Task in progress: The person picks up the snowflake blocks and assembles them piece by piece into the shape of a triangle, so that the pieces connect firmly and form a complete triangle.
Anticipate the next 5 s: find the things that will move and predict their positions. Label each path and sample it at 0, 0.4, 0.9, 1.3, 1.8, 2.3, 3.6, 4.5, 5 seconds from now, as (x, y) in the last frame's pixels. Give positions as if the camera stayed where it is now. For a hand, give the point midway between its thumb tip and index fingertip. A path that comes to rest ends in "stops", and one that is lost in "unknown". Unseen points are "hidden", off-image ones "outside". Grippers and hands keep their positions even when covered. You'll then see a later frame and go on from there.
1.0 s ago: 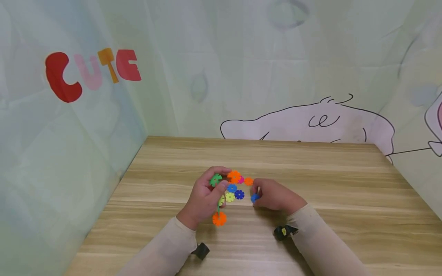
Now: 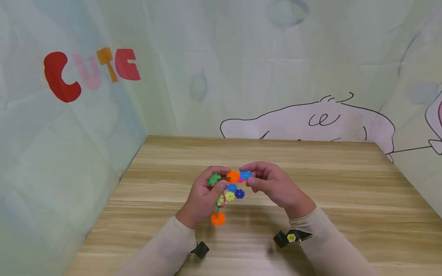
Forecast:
right hand: (235, 175) (234, 178) (234, 180) (235, 174) (238, 185) (241, 192) (241, 182) (241, 171) (239, 172)

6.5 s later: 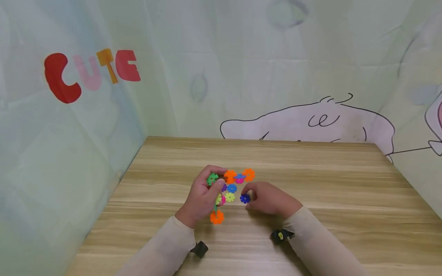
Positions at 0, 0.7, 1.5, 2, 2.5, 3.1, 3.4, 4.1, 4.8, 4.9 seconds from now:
multicolored snowflake block assembly: (218, 189) (217, 189) (214, 186) (215, 187) (217, 187) (217, 185) (219, 185) (223, 180) stops
orange snowflake block: (249, 175) (247, 174) (244, 171) (246, 173) (247, 172) (247, 173) (248, 179) (252, 175) (247, 182) (246, 183)
dark blue snowflake block: (245, 199) (253, 197) (257, 170) (256, 173) (256, 173) (256, 174) (257, 178) stops
left hand: (217, 174) (215, 173) (213, 171) (214, 174) (216, 175) (215, 173) (216, 173) (210, 168) stops
right hand: (235, 201) (239, 197) (246, 170) (244, 173) (243, 172) (235, 172) (232, 180) (235, 174) stops

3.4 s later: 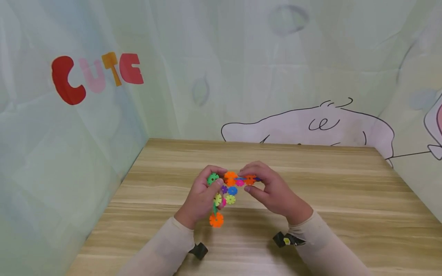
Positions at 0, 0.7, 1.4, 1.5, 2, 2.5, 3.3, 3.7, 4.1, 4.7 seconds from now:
light blue snowflake block: (240, 179) (243, 176) (241, 181) (240, 183) (235, 190) (233, 194) (233, 199) stops
orange snowflake block: (249, 180) (253, 176) (248, 184) (247, 185) (244, 190) (242, 197) stops
dark blue snowflake block: (258, 179) (262, 177) (260, 178) (259, 179) (255, 190) (251, 202) stops
pink snowflake block: (240, 182) (240, 182) (240, 182) (240, 182) (240, 182) (240, 182) (240, 182) (240, 182) (243, 182) (239, 167)
left hand: (217, 174) (211, 169) (214, 171) (213, 169) (204, 161) (204, 163) (204, 163) (204, 163) (202, 162) (201, 160)
right hand: (233, 182) (236, 176) (235, 177) (234, 178) (231, 184) (231, 182) (234, 177) (231, 181) (234, 183) (228, 167)

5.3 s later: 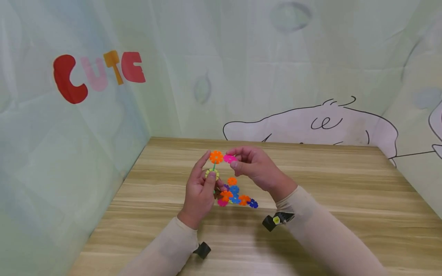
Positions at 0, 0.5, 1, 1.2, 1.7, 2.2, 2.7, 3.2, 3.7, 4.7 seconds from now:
pale yellow snowflake block: (231, 202) (231, 202) (231, 202) (231, 202) (231, 202) (231, 202) (231, 202) (231, 202) (233, 204) (235, 169)
right hand: (220, 161) (220, 162) (220, 164) (219, 164) (219, 164) (218, 164) (229, 161) (229, 192) (225, 193) (225, 169)

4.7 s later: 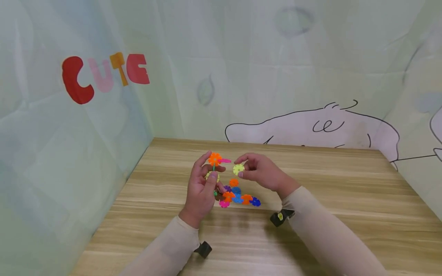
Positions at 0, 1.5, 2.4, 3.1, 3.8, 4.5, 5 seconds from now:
multicolored snowflake block assembly: (220, 192) (216, 187) (209, 180) (209, 182) (211, 183) (216, 187) (217, 191)
light blue snowflake block: (238, 199) (235, 192) (228, 183) (229, 184) (231, 188) (236, 194) (236, 199)
orange snowflake block: (247, 199) (244, 191) (237, 182) (238, 183) (240, 187) (246, 194) (245, 198)
dark blue snowflake block: (256, 202) (253, 192) (246, 182) (247, 183) (249, 188) (255, 196) (253, 200)
pink snowflake block: (225, 161) (218, 156) (207, 150) (208, 150) (211, 152) (219, 158) (218, 166)
pale yellow snowflake block: (238, 169) (227, 156) (215, 148) (216, 148) (220, 152) (228, 158) (228, 164)
pink snowflake block: (224, 204) (224, 204) (224, 204) (226, 205) (241, 163) (240, 159) (239, 163)
left hand: (206, 161) (200, 158) (188, 152) (189, 153) (194, 155) (201, 160) (203, 166)
right hand: (228, 170) (227, 157) (216, 199) (217, 205) (231, 166) (231, 161) (229, 165)

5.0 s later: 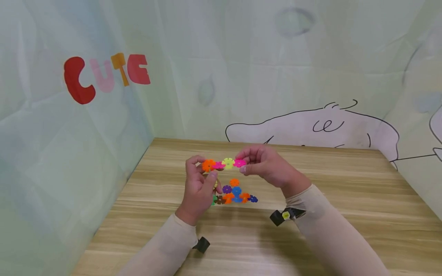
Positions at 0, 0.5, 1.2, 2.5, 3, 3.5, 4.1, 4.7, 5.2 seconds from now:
light blue snowflake block: (237, 199) (236, 204) (235, 207) (237, 209) (236, 209) stops
orange snowflake block: (245, 198) (244, 202) (244, 206) (245, 208) (244, 208) stops
dark blue snowflake block: (253, 199) (251, 204) (253, 208) (253, 211) (253, 211) (252, 208) stops
pink snowflake block: (240, 163) (237, 168) (237, 169) (238, 169) (237, 169) (234, 167) stops
light blue snowflake block: (236, 191) (236, 191) (236, 191) (238, 192) (240, 193) (243, 165) (245, 163) (245, 166) (243, 168)
left hand: (204, 166) (213, 169) (213, 170) (214, 170) (214, 170) stops
right hand: (230, 165) (227, 170) (232, 162) (229, 191) (231, 191) (236, 166) (237, 163) (237, 165) (235, 167)

